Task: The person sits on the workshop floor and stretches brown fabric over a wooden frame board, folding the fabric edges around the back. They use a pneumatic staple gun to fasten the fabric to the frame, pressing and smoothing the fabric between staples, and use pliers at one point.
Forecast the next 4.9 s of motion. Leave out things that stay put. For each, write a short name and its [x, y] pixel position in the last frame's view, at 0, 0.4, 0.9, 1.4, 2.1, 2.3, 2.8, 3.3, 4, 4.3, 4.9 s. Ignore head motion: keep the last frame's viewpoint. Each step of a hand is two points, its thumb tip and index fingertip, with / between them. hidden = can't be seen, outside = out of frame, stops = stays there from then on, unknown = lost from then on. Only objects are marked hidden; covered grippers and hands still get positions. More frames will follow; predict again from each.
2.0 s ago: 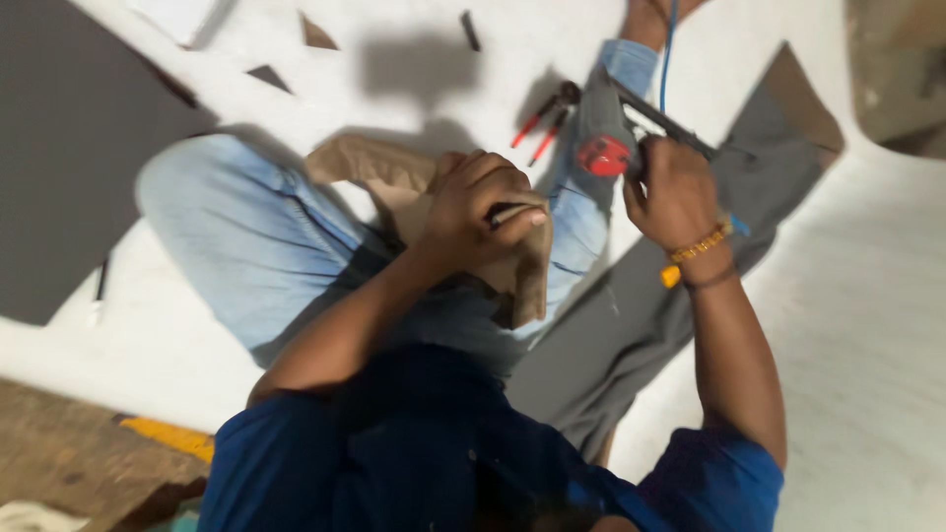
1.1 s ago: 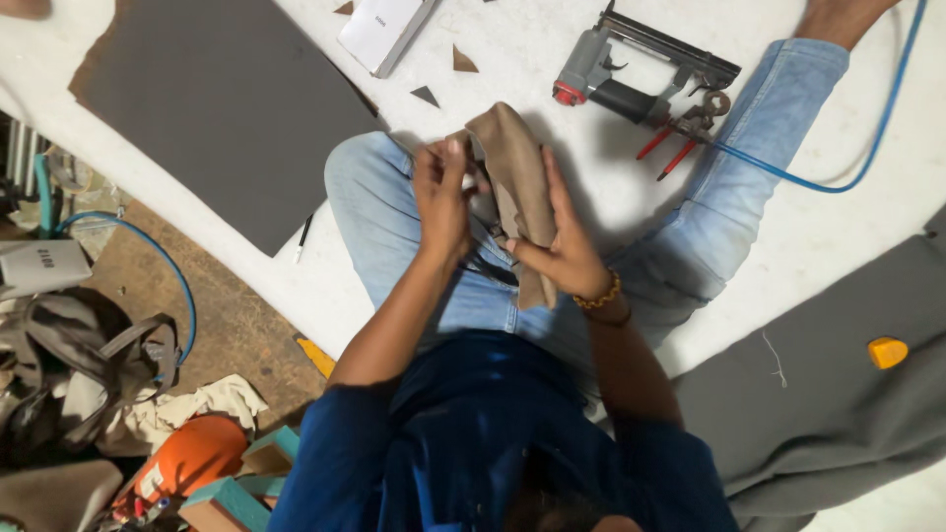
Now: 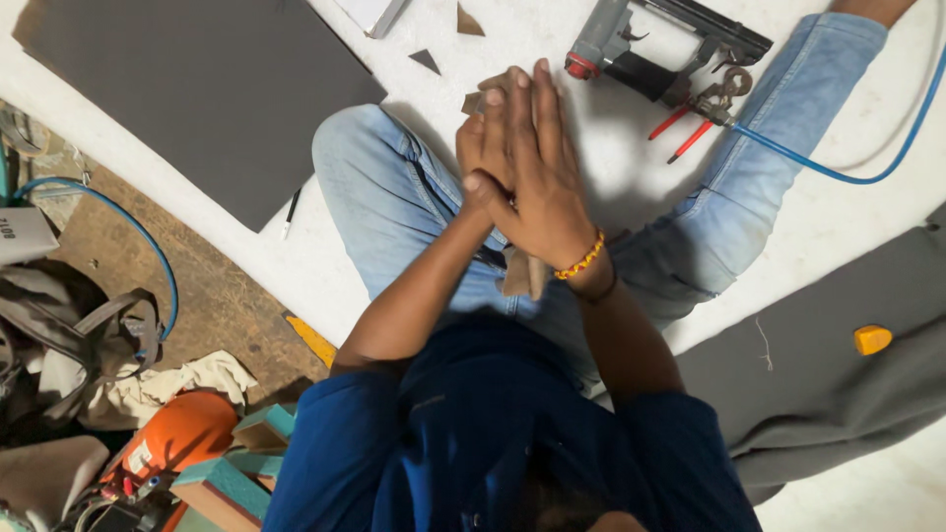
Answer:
brown fabric-covered board: [514, 185] [529, 181] [546, 181] [544, 178] [541, 160] [543, 153] [547, 165] [566, 182] [589, 202] [599, 202] [608, 206]
pneumatic staple gun: [658, 47] [658, 47] [658, 47] [658, 47] [658, 47] [658, 47] [658, 47] [658, 47] [666, 35] outside [788, 255]
left hand: [506, 111]/[520, 106] [497, 97]/[505, 148] [526, 96]/[528, 140] [508, 85]/[524, 120] [507, 68]/[527, 96] [528, 56]/[536, 97] [550, 70]/[550, 99] [649, 130]/[647, 110] [701, 204]/[687, 193] [727, 192]/[704, 188] [737, 193]/[711, 190]
right hand: [472, 186]/[524, 90] [517, 112]/[504, 91] [556, 88]/[545, 33] [517, 48]/[531, 3] outside [581, 57]/[546, 50] [524, 149]/[574, 69] [678, 178]/[696, 147] [662, 62]/[661, 16] [925, 168]/outside [821, 304]/[826, 266]

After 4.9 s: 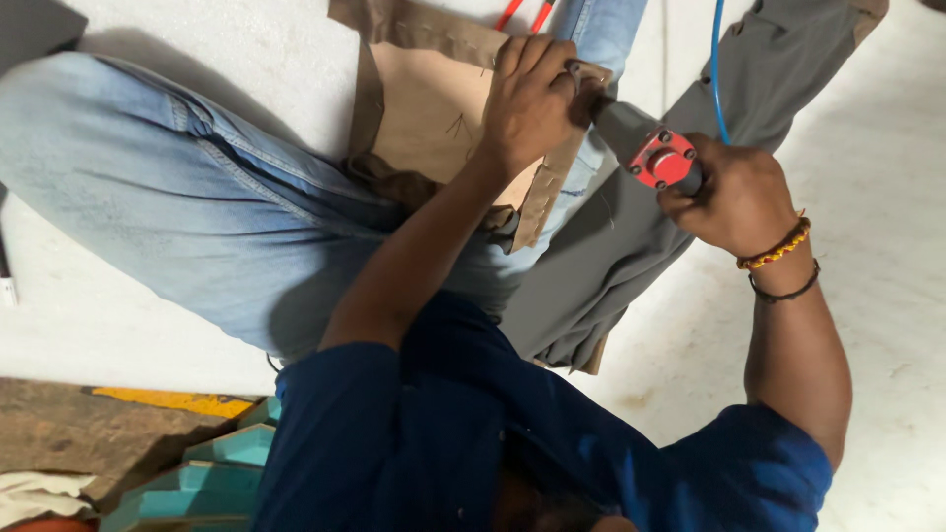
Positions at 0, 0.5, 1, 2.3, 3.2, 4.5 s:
brown fabric-covered board: [466, 121] [464, 128] [464, 122] [321, 118] [263, 80] [489, 182]
pneumatic staple gun: [658, 151] [635, 167] [698, 172] [586, 176] stops
left hand: [591, 85]/[566, 84] [592, 93]/[566, 84] [594, 82]/[573, 75] outside [68, 120]/outside [520, 163]/[521, 145]
right hand: [676, 184]/[676, 148] [661, 201]/[658, 158] [696, 213]/[720, 180] [361, 141]/[285, 112] [419, 26]/outside [544, 188]/[595, 139]

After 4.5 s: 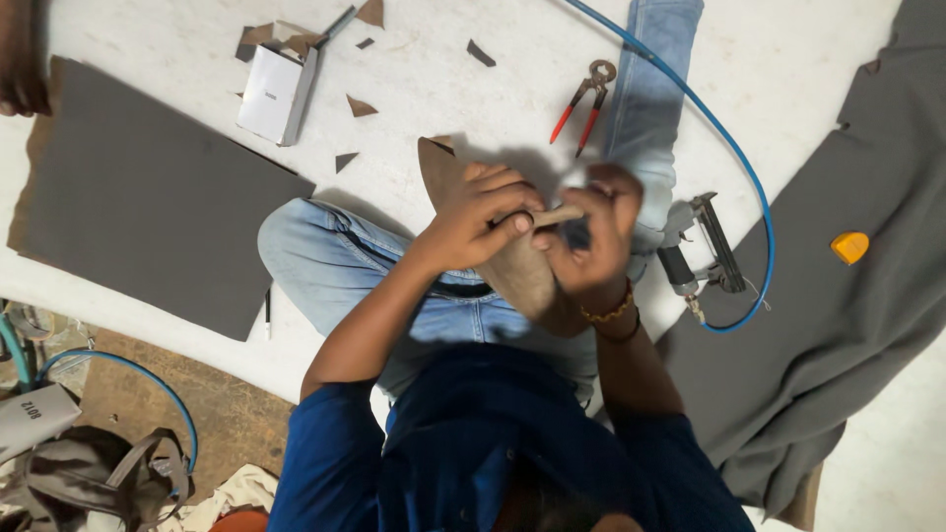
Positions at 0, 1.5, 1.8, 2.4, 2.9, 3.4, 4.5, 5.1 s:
brown fabric-covered board: [495, 236] [429, 193] [446, 181] [469, 193] [490, 195] [473, 199] [443, 192] [436, 183]
pneumatic staple gun: [695, 248] [695, 248] [695, 248] [695, 248] [695, 248] [695, 248] [624, 213] [566, 187]
left hand: [528, 223]/[534, 211] [444, 182]/[459, 82] [440, 169]/[503, 96] [454, 216]/[517, 150] [509, 207]/[526, 149] [523, 163]/[506, 143] [520, 134]/[492, 124] [516, 135]/[498, 116]
right hand: [529, 232]/[567, 190] [481, 111]/[478, 138] [489, 136]/[494, 152] [502, 194]/[491, 200] [508, 196]/[486, 190] [587, 230]/[590, 220] [589, 253]/[609, 237] [541, 227]/[556, 208]

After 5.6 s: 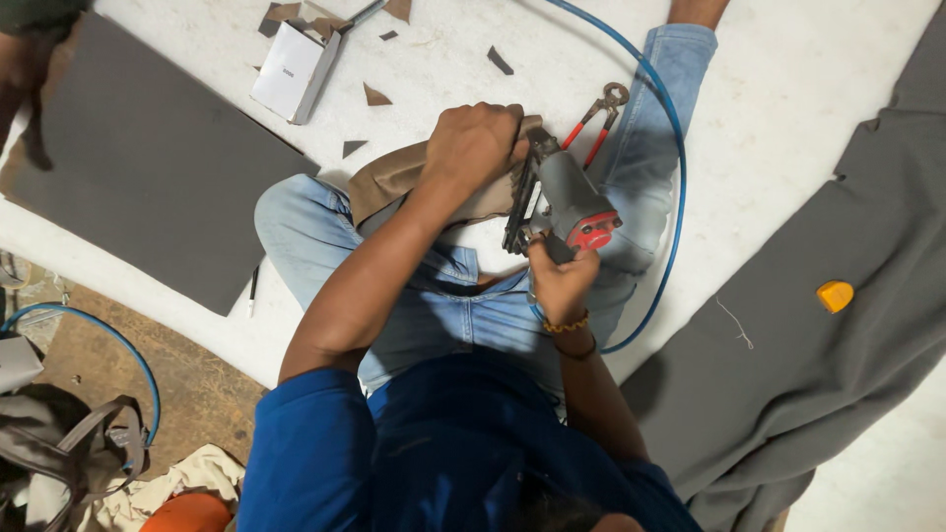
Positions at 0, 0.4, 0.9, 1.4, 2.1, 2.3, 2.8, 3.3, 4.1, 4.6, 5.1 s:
brown fabric-covered board: [443, 180] [442, 172] [420, 156] [422, 174] [466, 187] [476, 192] [477, 199] [461, 201] [459, 201] [448, 211] [430, 199]
pneumatic staple gun: [562, 199] [629, 217] [567, 127] [551, 110] stops
left hand: [524, 143]/[508, 130] [526, 131]/[502, 108] [414, 161]/[407, 87] [431, 170]/[388, 98] [475, 199]/[441, 109] [488, 203]/[457, 113] [495, 217]/[462, 121] [441, 111]/[452, 95] [445, 166]/[452, 103] [489, 221]/[493, 118] [441, 97]/[455, 62]
right hand: [536, 237]/[548, 228] [601, 254]/[658, 228] [584, 150]/[571, 142] [499, 142]/[499, 131] [520, 133]/[498, 149] [529, 132]/[507, 134] [539, 116]/[504, 140] [522, 113]/[487, 124] [515, 116]/[484, 118] [509, 115]/[474, 117] [478, 106]/[453, 112]

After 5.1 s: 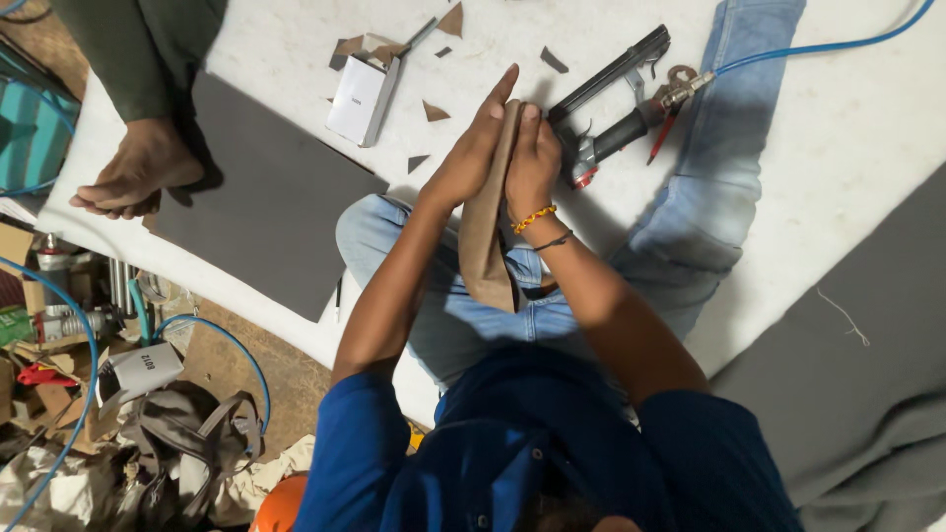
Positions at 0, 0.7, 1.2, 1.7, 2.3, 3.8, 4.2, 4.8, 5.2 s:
brown fabric-covered board: [491, 207] [465, 198] [459, 187] [458, 187] [456, 191] [474, 187] [504, 185] [503, 195] [470, 191]
pneumatic staple gun: [609, 109] [609, 109] [602, 112] [557, 125] [511, 128] [597, 123] stops
left hand: [496, 109]/[507, 71] [451, 176]/[462, 110] [423, 173]/[434, 111] [425, 177]/[437, 114] [422, 177]/[431, 134] [483, 226]/[431, 147] [521, 236]/[470, 153] [506, 239]/[472, 141] [482, 229]/[471, 156]
right hand: [533, 111]/[509, 119] [483, 115]/[482, 144] [597, 182]/[600, 148] [561, 158]/[554, 115] [522, 161]/[533, 148] [580, 149]/[574, 140] [527, 135]/[503, 149] [519, 152]/[495, 159] [481, 154]/[470, 164]

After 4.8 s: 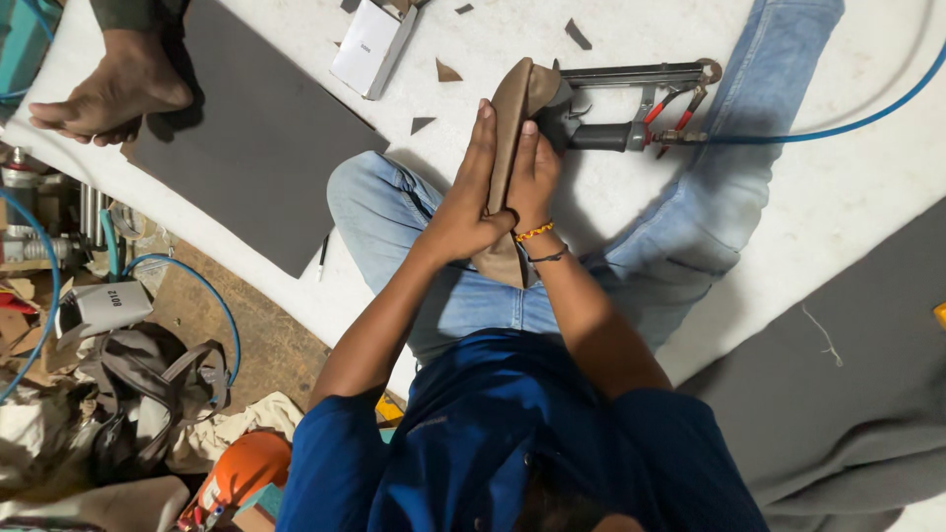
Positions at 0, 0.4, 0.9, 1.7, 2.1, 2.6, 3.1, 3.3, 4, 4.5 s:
brown fabric-covered board: [508, 170] [476, 161] [472, 154] [456, 160] [467, 160] [492, 167] [543, 165] [503, 162] [492, 176] [490, 190]
pneumatic staple gun: [621, 106] [621, 106] [614, 109] [524, 152] [529, 97] [629, 80] stops
left hand: [506, 216]/[486, 108] [484, 202]/[483, 123] [450, 189]/[455, 125] [440, 192]/[438, 151] [444, 200]/[442, 134] [489, 184]/[456, 126] [541, 181]/[578, 137] [508, 165]/[504, 125] [587, 205]/[575, 189] [570, 226]/[566, 212]
right hand: [531, 127]/[505, 132] [491, 125]/[479, 133] [578, 153]/[589, 142] [523, 180]/[530, 162] [542, 129]/[554, 97] [607, 128]/[607, 114] [498, 256]/[528, 215] [526, 227]/[539, 185] [540, 237]/[562, 183] [527, 250]/[543, 222]

